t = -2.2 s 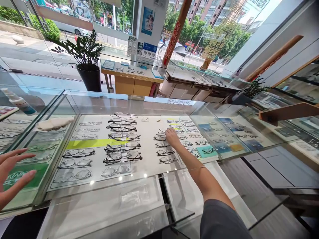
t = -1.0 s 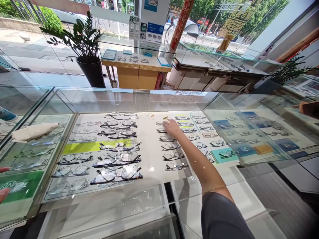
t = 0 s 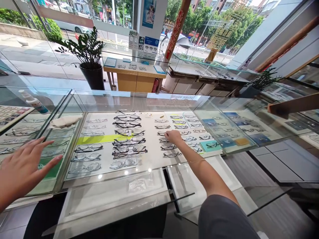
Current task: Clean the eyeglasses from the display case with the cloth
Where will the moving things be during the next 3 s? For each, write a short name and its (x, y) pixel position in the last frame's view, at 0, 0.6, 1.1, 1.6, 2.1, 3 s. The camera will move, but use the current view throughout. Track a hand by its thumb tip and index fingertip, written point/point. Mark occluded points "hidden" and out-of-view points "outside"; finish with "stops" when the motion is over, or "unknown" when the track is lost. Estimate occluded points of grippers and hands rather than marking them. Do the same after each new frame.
first bunch of dark-framed eyeglasses: (129, 147) (129, 147) (129, 147) (129, 147) (129, 142) (130, 199)
left hand: (60, 160)/(53, 136) (77, 160)/(75, 138) (78, 173)/(77, 144) (34, 176)/(37, 153) outside (24, 189)/outside
right hand: (165, 133)/(167, 138) (159, 165)/(164, 168) (155, 186)/(158, 187) (141, 147)/(141, 144) (137, 143)/(135, 141) (150, 192)/(145, 191)

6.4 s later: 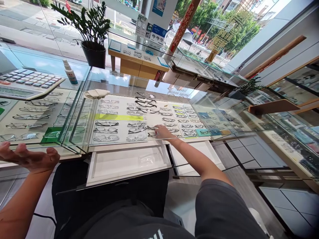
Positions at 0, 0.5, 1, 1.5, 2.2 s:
right hand: (157, 135)/(156, 135) (158, 135)/(157, 135) (140, 162)/(139, 163) (149, 110)/(148, 109) (148, 110)/(149, 112)

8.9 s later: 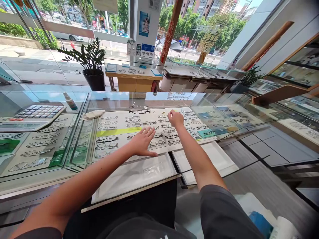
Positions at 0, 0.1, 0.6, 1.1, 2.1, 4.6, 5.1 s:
third bunch of dark-framed eyeglasses: (139, 110) (139, 110) (135, 110) (138, 111) (154, 167) (149, 116) (148, 116)
left hand: (158, 157)/(156, 132) (156, 155)/(155, 132) (159, 150)/(151, 127) (157, 150)/(158, 132) (158, 128)/(154, 117) unknown
right hand: (170, 114)/(170, 116) (168, 112)/(167, 114) (140, 112)/(140, 112) (144, 112)/(142, 113) (162, 166)/(161, 167) (151, 119)/(149, 121) (150, 120)/(148, 121)

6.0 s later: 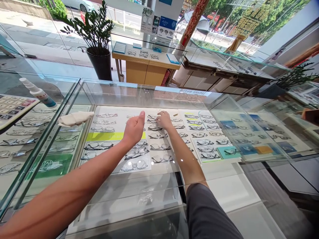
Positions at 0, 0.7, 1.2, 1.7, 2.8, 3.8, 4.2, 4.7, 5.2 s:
second bunch of dark-framed eyeglasses: (157, 133) (157, 133) (157, 133) (157, 133) (155, 136) (156, 135) (157, 135) (156, 136) (157, 140)
left hand: (144, 110)/(137, 126) (145, 111)/(138, 127) (146, 111)/(138, 127) (145, 111)/(138, 127) (147, 109)/(139, 125) (148, 108)/(140, 125) (147, 108)/(140, 125) (148, 108)/(141, 125) (155, 114)/(146, 124)
right hand: (157, 119)/(156, 120) (157, 122)/(156, 123) (156, 120)/(154, 119) (159, 121)/(157, 121) (160, 137)/(159, 138) (158, 128)/(157, 130) (159, 129)/(158, 131) (156, 129)/(155, 128) (134, 163)/(135, 158)

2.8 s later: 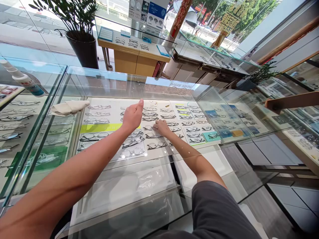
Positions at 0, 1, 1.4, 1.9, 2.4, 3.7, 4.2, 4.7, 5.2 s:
thin dark-rimmed eyeglasses: (132, 153) (132, 153) (132, 153) (132, 153) (132, 153) (132, 144) (117, 170) (131, 147) (140, 129)
left hand: (143, 98)/(136, 113) (144, 97)/(136, 114) (143, 97)/(136, 114) (144, 96)/(137, 114) (150, 103)/(142, 113) (44, 121)/(38, 132) (46, 121)/(40, 131) (49, 122)/(41, 132) (46, 123)/(35, 133)
right hand: (153, 127)/(152, 128) (152, 118)/(150, 121) (153, 120)/(151, 122) (150, 120)/(149, 119) (131, 152)/(131, 147) (135, 148)/(134, 146) (126, 166)/(125, 166) (144, 152)/(149, 156) (146, 133)/(147, 136)

